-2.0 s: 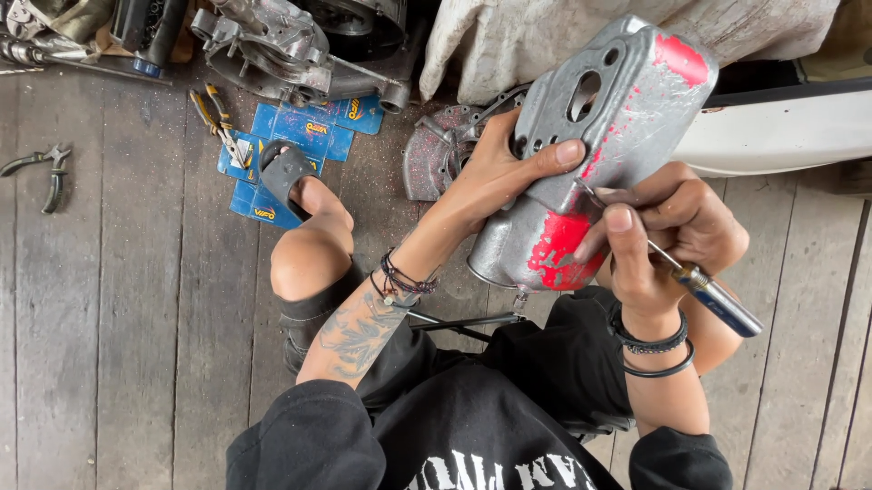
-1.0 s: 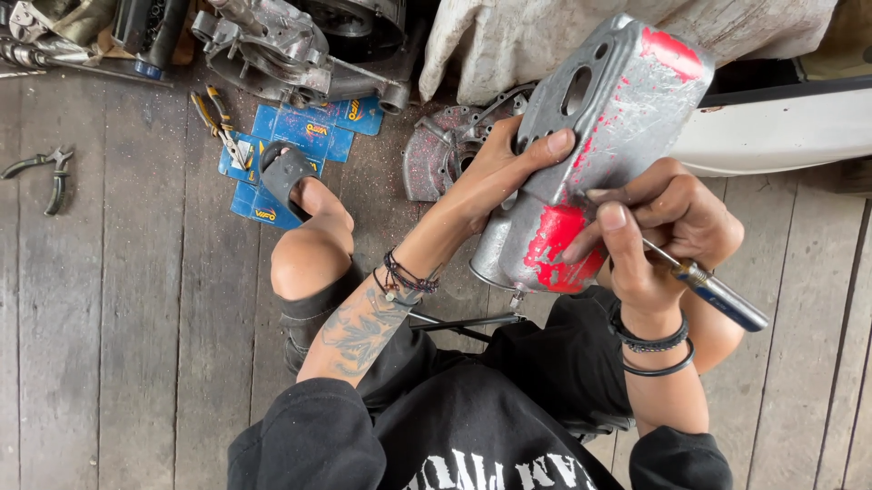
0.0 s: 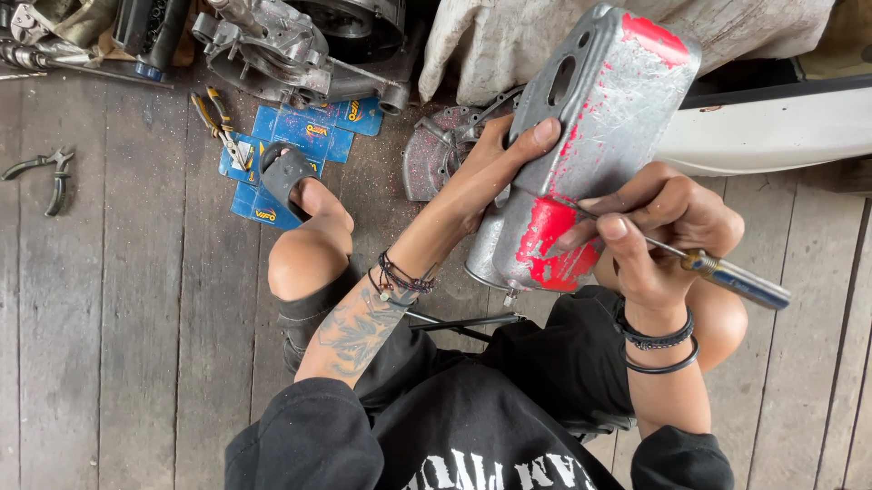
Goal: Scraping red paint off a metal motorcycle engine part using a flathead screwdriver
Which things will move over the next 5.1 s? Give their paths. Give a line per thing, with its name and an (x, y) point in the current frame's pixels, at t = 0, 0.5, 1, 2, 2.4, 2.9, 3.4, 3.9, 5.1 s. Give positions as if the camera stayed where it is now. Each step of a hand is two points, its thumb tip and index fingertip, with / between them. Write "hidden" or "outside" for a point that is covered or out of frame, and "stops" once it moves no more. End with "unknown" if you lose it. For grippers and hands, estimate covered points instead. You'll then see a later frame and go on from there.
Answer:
flathead screwdriver with blue handle: (696, 260) (686, 267) (686, 267) (686, 264) (692, 269) (689, 263) (679, 259) (688, 267) (685, 289)
left hand: (552, 127)/(562, 137) (551, 130)/(558, 134) (549, 133)/(557, 136) (550, 132)/(558, 133) (553, 139)/(559, 138) (549, 139)/(540, 96) (599, 158)/(547, 14) (534, 53)/(560, 53) (588, 122)/(567, 81)
right hand: (608, 207)/(641, 236) (603, 209)/(641, 243) (600, 209)/(642, 243) (604, 205)/(643, 239) (606, 211)/(647, 247) (616, 198)/(645, 234) (638, 179)/(646, 214) (643, 189)/(657, 221) (629, 211)/(653, 249)

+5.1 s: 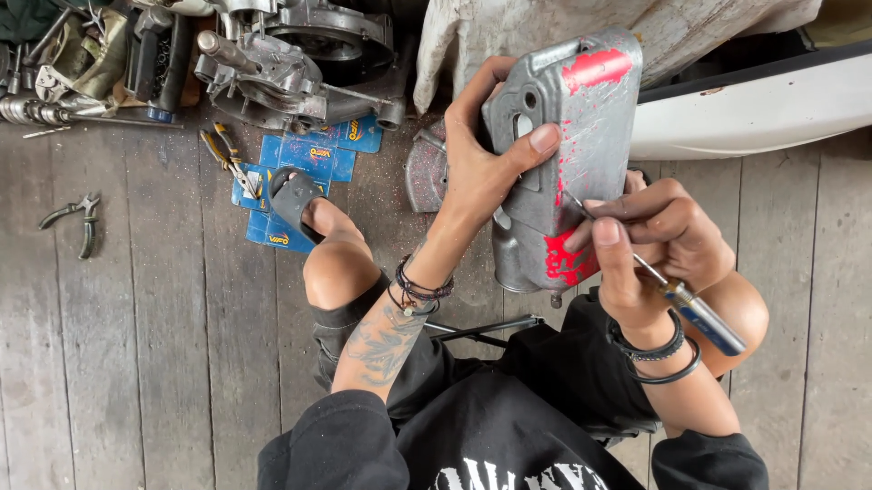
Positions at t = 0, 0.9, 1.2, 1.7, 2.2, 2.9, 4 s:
gray metal engine cover with red paint patches: (564, 161) (555, 161) (552, 161) (553, 162) (550, 161) (545, 160) (535, 142)
flathead screwdriver with blue handle: (674, 290) (670, 286) (654, 282) (653, 279) (650, 282) (655, 287) (645, 302)
left hand: (554, 133)/(534, 93) (549, 132)/(513, 111) (548, 131)/(508, 115) (543, 127)/(510, 114) (543, 124)/(510, 114) (537, 116)/(502, 115) (528, 125)/(488, 99)
right hand: (610, 215)/(639, 251) (613, 212)/(641, 247) (599, 205)/(630, 244) (596, 206)/(632, 245) (591, 210)/(627, 248) (600, 207)/(630, 247) (604, 230)/(636, 278)

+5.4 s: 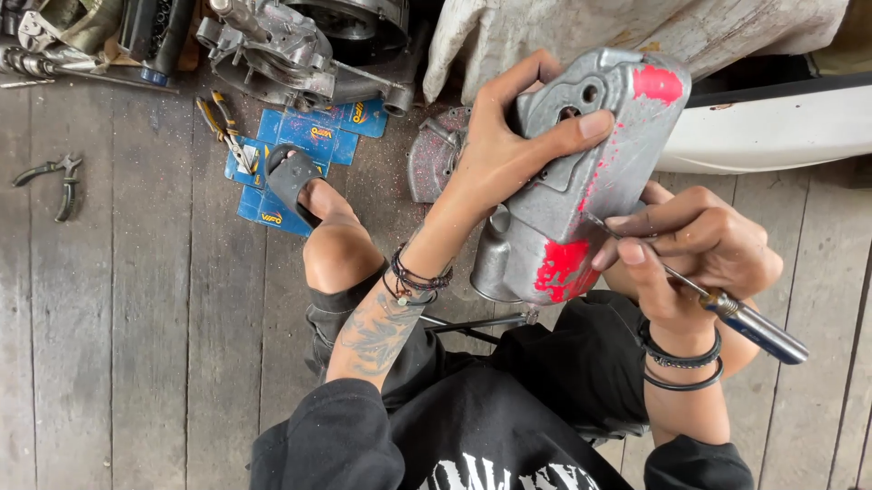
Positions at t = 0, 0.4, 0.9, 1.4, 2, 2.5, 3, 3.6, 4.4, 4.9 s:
gray metal engine cover with red paint patches: (579, 177) (582, 184) (585, 200) (588, 202) (588, 202) (588, 198) (583, 167) (564, 153) (603, 178) (573, 170)
flathead screwdriver with blue handle: (717, 301) (702, 301) (711, 300) (720, 298) (719, 297) (715, 306) (817, 246) (640, 182) (658, 201) (633, 188)
left hand: (606, 121)/(553, 112) (611, 133)/(558, 122) (618, 142)/(575, 138) (618, 145)/(575, 142) (603, 134)/(574, 134) (592, 123)/(586, 121) (560, 117)/(551, 81) (542, 77)/(532, 58) (594, 141)/(630, 64) (480, 102)/(487, 90)
right hand: (629, 230)/(669, 262) (622, 232)/(659, 268) (628, 236)/(671, 278) (615, 249)/(671, 288) (620, 241)/(670, 279) (610, 249)/(662, 286) (816, 188)/(749, 202) (608, 154)/(594, 141) (631, 178)/(632, 219) (587, 169)/(569, 176)

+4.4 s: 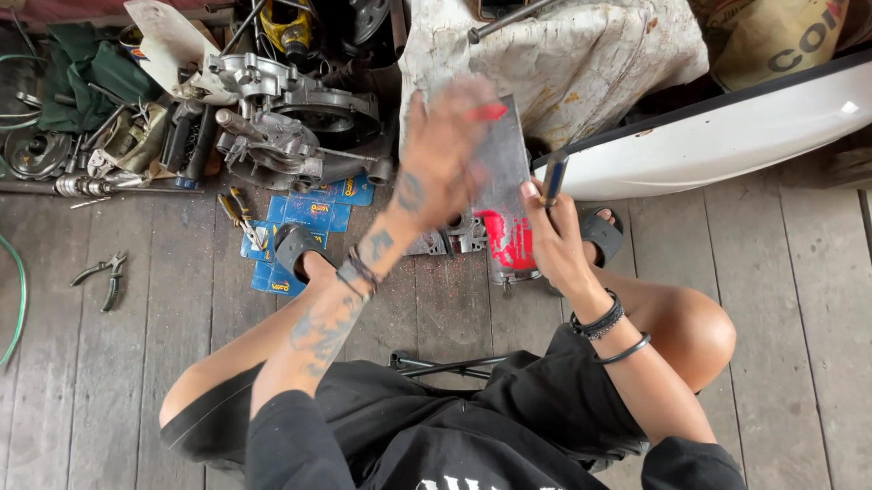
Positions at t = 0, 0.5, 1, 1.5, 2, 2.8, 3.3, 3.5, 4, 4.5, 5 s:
gray metal engine cover with red paint patches: (503, 188) (502, 193) (449, 216) (428, 195) (416, 209) (408, 189) (410, 178) (441, 186) (436, 160) (427, 162) (430, 165)
flathead screwdriver with blue handle: (550, 199) (554, 200) (482, 204) (496, 216) (485, 212) (641, 194) (463, 288) (482, 254) (520, 237) (513, 233) (527, 232)
left hand: (480, 159)/(487, 100) (418, 152)/(421, 143) (381, 194)/(368, 170) (397, 159)/(395, 145) (356, 132)/(363, 140) (326, 146)/(363, 114) (348, 127)/(367, 127) (369, 132)/(379, 130) (387, 124)/(415, 96) (391, 132)/(411, 115) (398, 138)/(417, 111)
right hand: (522, 184)/(537, 218) (509, 190)/(503, 199) (472, 201)/(476, 233) (475, 212)/(450, 220) (463, 214)/(459, 249) (641, 170)/(542, 169) (404, 267)/(393, 244) (420, 217)/(419, 203) (454, 200)/(474, 208) (447, 197)/(484, 222) (465, 206)/(485, 214)

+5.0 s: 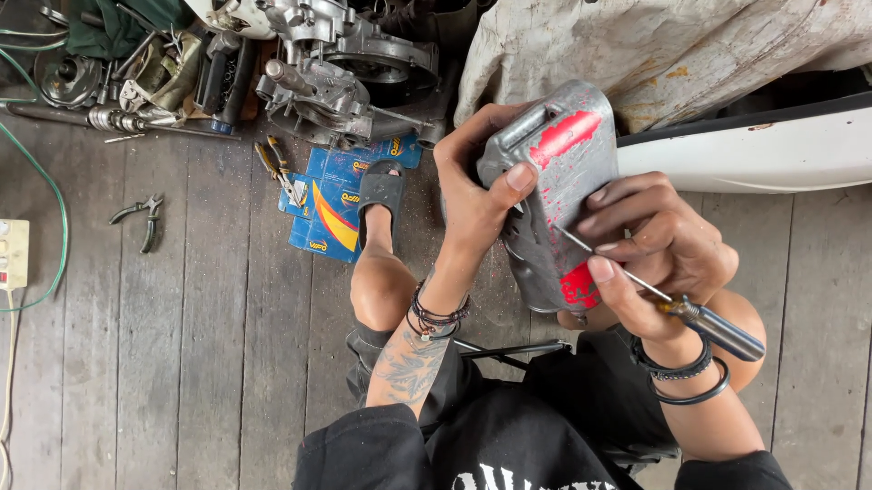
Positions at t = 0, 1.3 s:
left hand: (530, 168)/(540, 118) (534, 151)/(534, 150)
right hand: (598, 258)/(617, 266) (595, 251)/(636, 275)

